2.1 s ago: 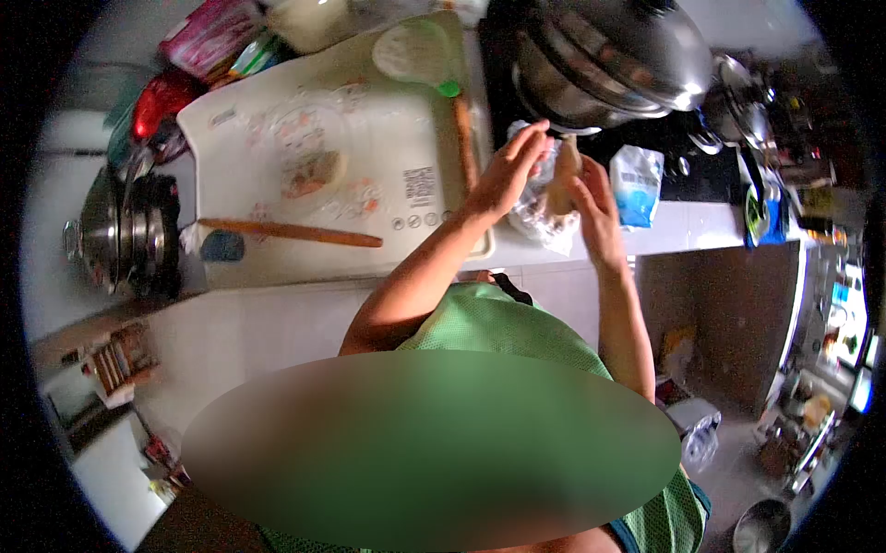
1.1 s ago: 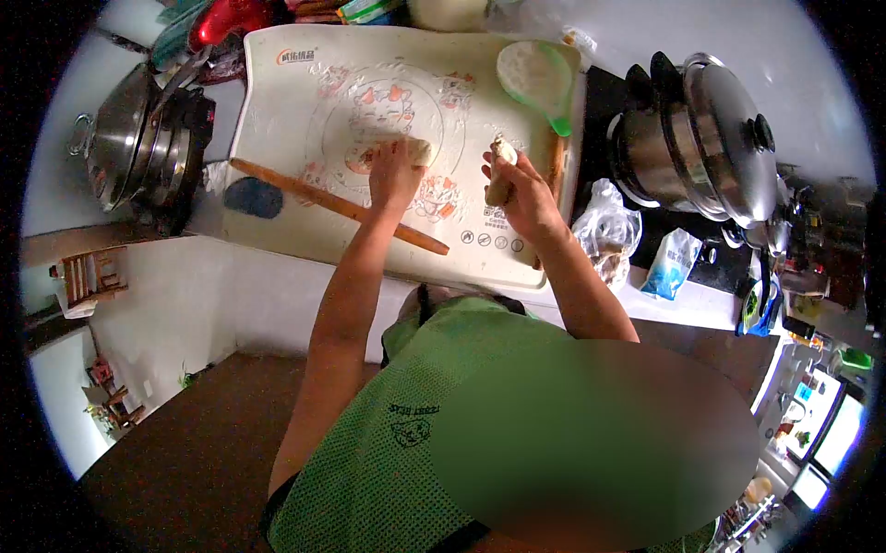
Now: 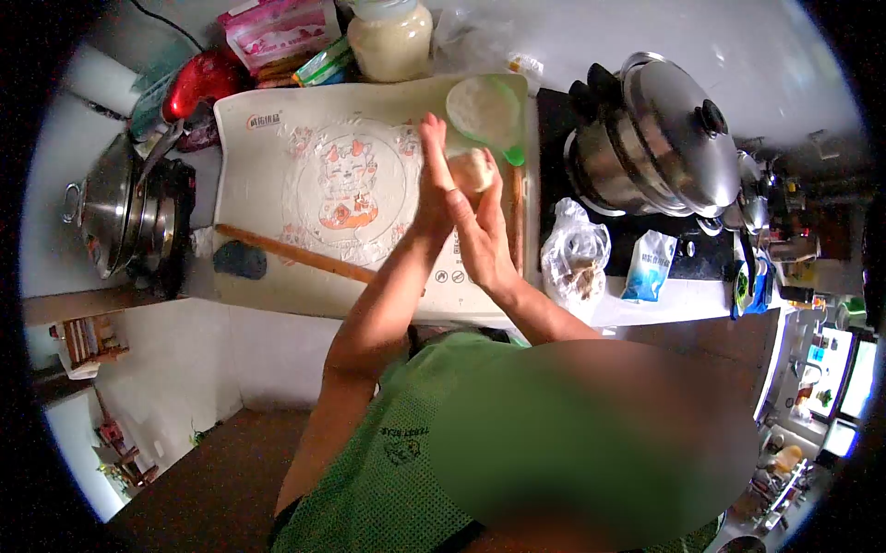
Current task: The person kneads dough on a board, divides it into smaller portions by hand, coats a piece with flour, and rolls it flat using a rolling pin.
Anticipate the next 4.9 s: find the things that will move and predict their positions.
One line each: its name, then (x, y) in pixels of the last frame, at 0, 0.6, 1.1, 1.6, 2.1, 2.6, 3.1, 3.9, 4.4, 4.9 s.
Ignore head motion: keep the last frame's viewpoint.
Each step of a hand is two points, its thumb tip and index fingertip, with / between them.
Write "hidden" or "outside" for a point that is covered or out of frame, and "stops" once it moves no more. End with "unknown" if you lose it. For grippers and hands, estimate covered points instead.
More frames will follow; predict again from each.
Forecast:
elongated pale dough piece: (471, 171) (530, 215) (555, 205) (559, 219) (473, 311) (229, 320) (178, 297) hidden hidden hidden
clear plastic bag: (468, 41) (483, 35) (523, 37) (575, 319) (508, 346) (238, 341) (183, 297) (201, 271) stops
left hand: (436, 147)/(443, 128) (495, 44)/(468, 23) outside (556, 458)/(571, 441) (437, 368)/(375, 287) (238, 330)/(213, 307) (175, 303)/(176, 285) (199, 283)/(184, 261) (376, 277)/(386, 266) (576, 263)/(553, 235)
right hand: (453, 193)/(487, 150) (538, 198)/(528, 186) (580, 196)/(560, 176) (563, 209)/(550, 199) (454, 334)/(455, 270) (237, 315)/(236, 297) (204, 312)/(204, 292) (246, 277)/(249, 274) (587, 274)/(590, 269) (575, 285)/(602, 266)

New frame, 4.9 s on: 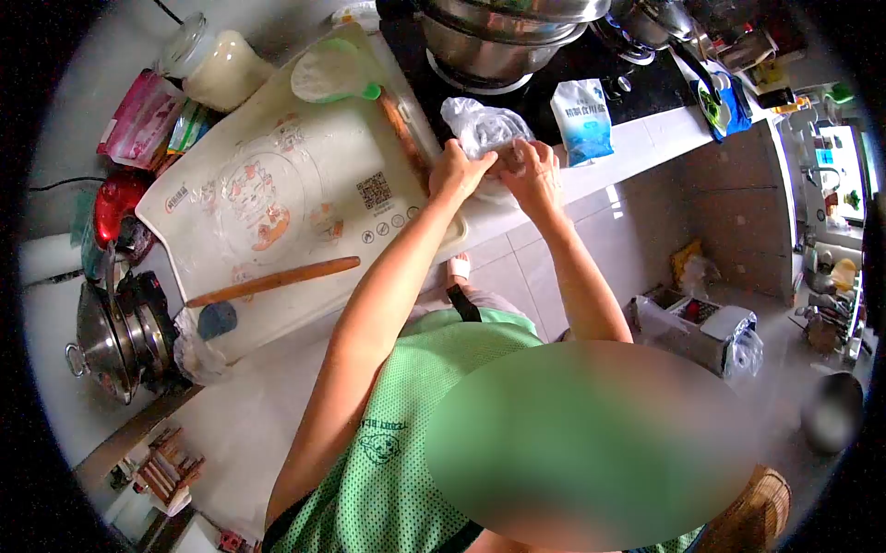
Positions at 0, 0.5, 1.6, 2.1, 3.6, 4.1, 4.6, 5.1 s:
white translucent plastic bag: (486, 138) (498, 143) (447, 135) (449, 135) (538, 126) stops
large gray-brown dough piece: hidden (517, 165) (454, 151) (370, 158) (316, 218) (334, 220) (303, 212) (244, 227)
left hand: (492, 154)/(457, 141) (514, 180)/(509, 167) (474, 165)/(446, 132) (346, 164)/(364, 143) (266, 243)/(291, 204) (274, 233)/(301, 198) (277, 225)/(282, 195) (213, 264)/(223, 219)
right hand: (503, 176)/(521, 142) (534, 170)/(539, 174) (481, 109)/(486, 115) (508, 122)/(495, 130) (540, 94)/(528, 66) (403, 169)/(395, 151) (308, 197)/(306, 173) (250, 221)/(262, 194)

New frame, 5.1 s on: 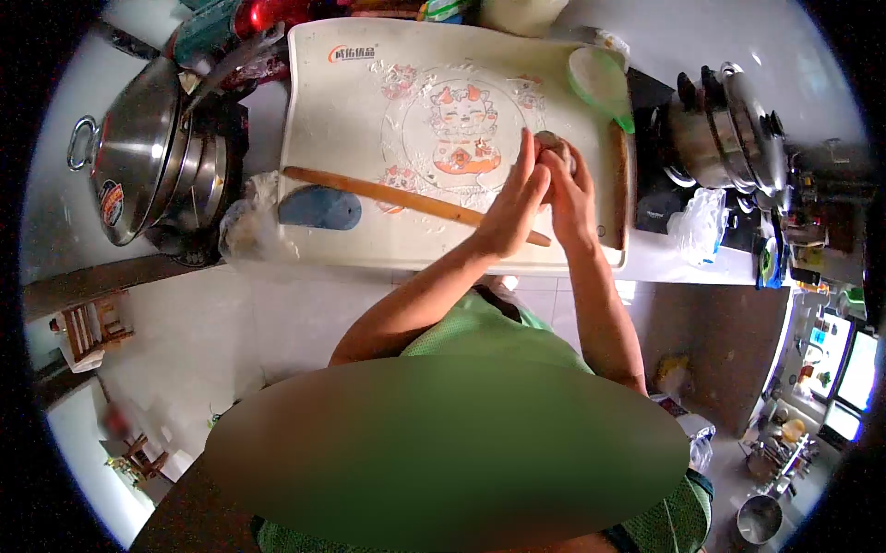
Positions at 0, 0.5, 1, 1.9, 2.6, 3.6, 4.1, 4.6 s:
large gray-brown dough piece: (551, 158) (550, 176) (578, 183) (542, 177) (537, 183) (505, 140) (511, 180) (498, 155)
left hand: (540, 171)/(525, 130) (532, 150)/(545, 159) (570, 178)/(556, 161) (492, 155)/(477, 141) (479, 133)/(479, 131) (460, 148)/(458, 154) (461, 151)/(454, 146) (412, 165)/(408, 160)
right hand: (551, 156)/(552, 138) (554, 171)/(564, 149) (599, 168)/(572, 169) (544, 163)/(549, 156) (562, 157)/(544, 158) (487, 120)/(496, 91) (485, 211)/(493, 168) (500, 172)/(498, 137)

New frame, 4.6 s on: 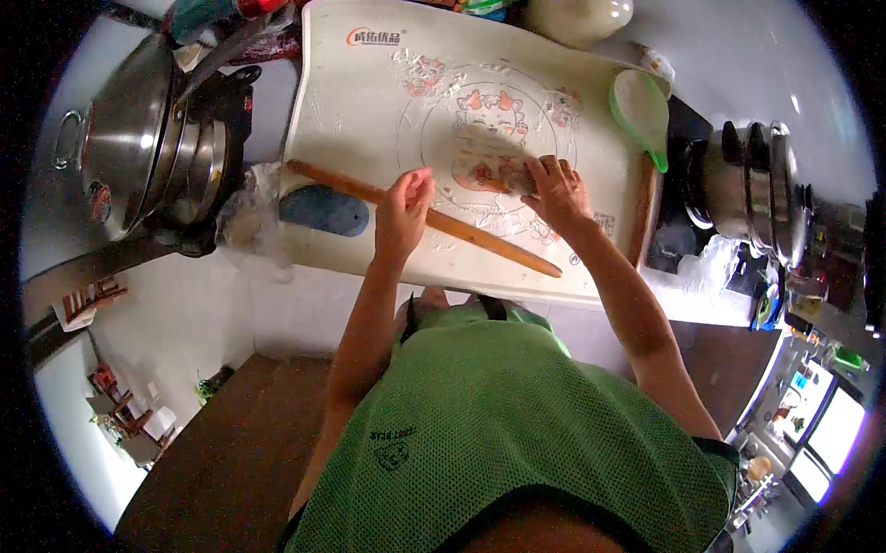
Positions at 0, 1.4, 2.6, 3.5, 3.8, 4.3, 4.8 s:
large gray-brown dough piece: (523, 176) (493, 121) (513, 161) (478, 171) (461, 124) (378, 85) (372, 107)
left hand: (430, 182)/(426, 172) (406, 177)/(406, 170) (523, 185)/(513, 145) (481, 190)/(485, 150) (457, 136)/(444, 112) (383, 103)/(365, 67) (363, 94)/(366, 99)
right hand: (522, 194)/(526, 157) (488, 137)/(490, 98) (496, 163)/(506, 118) (481, 180)/(495, 143) (547, 135)/(581, 119) (631, 94)/(640, 84) (582, 79)/(572, 76)

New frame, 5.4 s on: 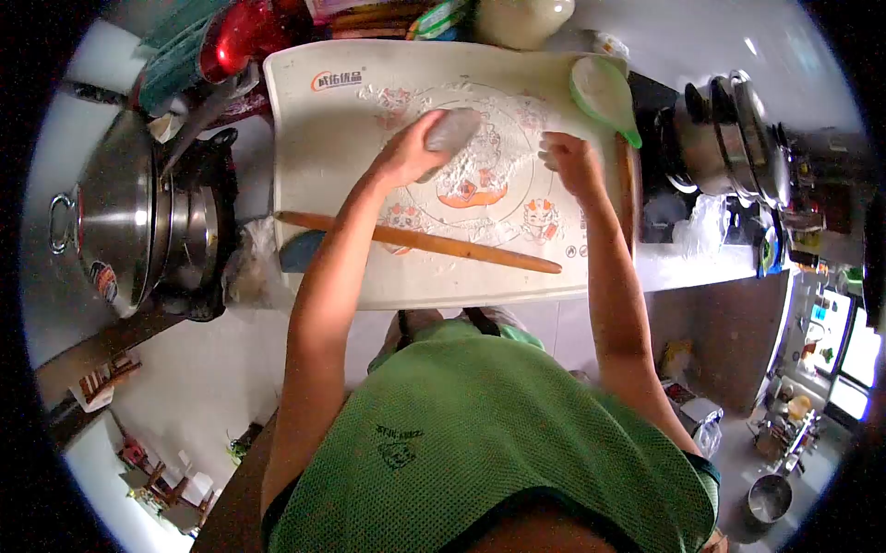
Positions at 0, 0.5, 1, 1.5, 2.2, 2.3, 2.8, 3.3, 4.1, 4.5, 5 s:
large gray-brown dough piece: (451, 133) (458, 121) (465, 163) (476, 161) (465, 173) (460, 170) (469, 165) (489, 109) (461, 140) (477, 153) (459, 139)
left hand: (448, 155)/(445, 116) (457, 128)/(448, 99) (448, 183)/(449, 133) (484, 127)/(480, 103) (464, 175)/(447, 141) (464, 161)/(443, 125) (454, 206)/(448, 157) (502, 128)/(482, 104) (404, 82)/(416, 94) (448, 160)/(427, 129) (449, 134)/(443, 101)
right hand: (551, 143)/(543, 132) (454, 115)/(459, 95) (476, 182)/(480, 139) (459, 166)/(450, 151) (465, 191)/(472, 154) (461, 168)/(471, 129) (483, 203)/(481, 160) (490, 120)/(500, 94) (494, 183)/(496, 170) (495, 168)/(510, 134) (464, 141)/(470, 108)

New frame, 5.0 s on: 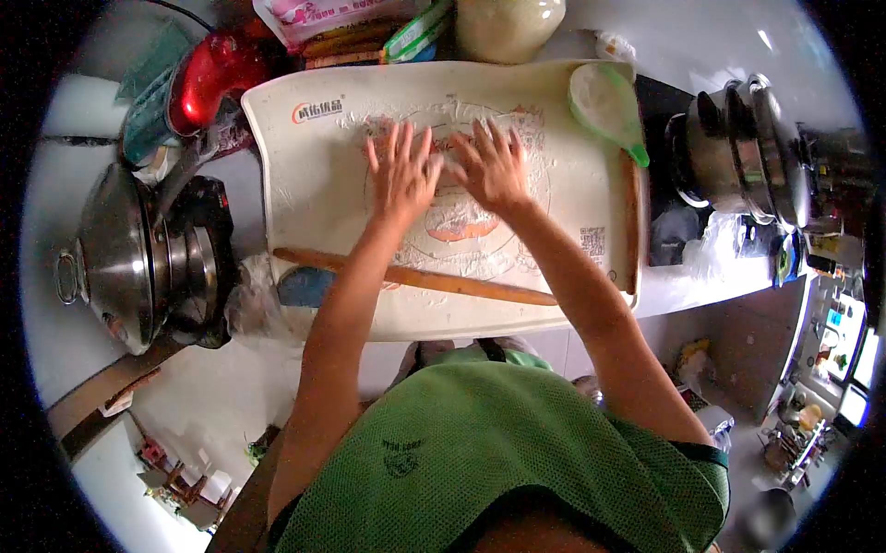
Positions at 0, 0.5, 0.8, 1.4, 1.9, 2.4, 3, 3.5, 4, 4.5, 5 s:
large gray-brown dough piece: (446, 169) (447, 153) (450, 167) (457, 201) (457, 187) (454, 191) (467, 122) (471, 222) (469, 217) (459, 238) (463, 226)
left hand: (435, 163)/(426, 127) (427, 162)/(411, 123) (446, 181)/(442, 145) (410, 208)/(416, 183) (426, 209)/(427, 168) (423, 215)/(410, 169) (456, 142)/(449, 101) (449, 233)/(451, 202) (486, 236)/(476, 191) (480, 281)/(479, 234) (478, 259)/(471, 211)
right hand: (451, 170)/(456, 133) (471, 147)/(479, 113) (454, 187)/(447, 149) (494, 229)/(498, 209) (481, 207)/(485, 159) (489, 220)/(493, 179) (477, 138)/(487, 101) (498, 229)/(496, 200) (589, 98)/(595, 83) (494, 93)/(483, 91) (526, 151)/(522, 143)

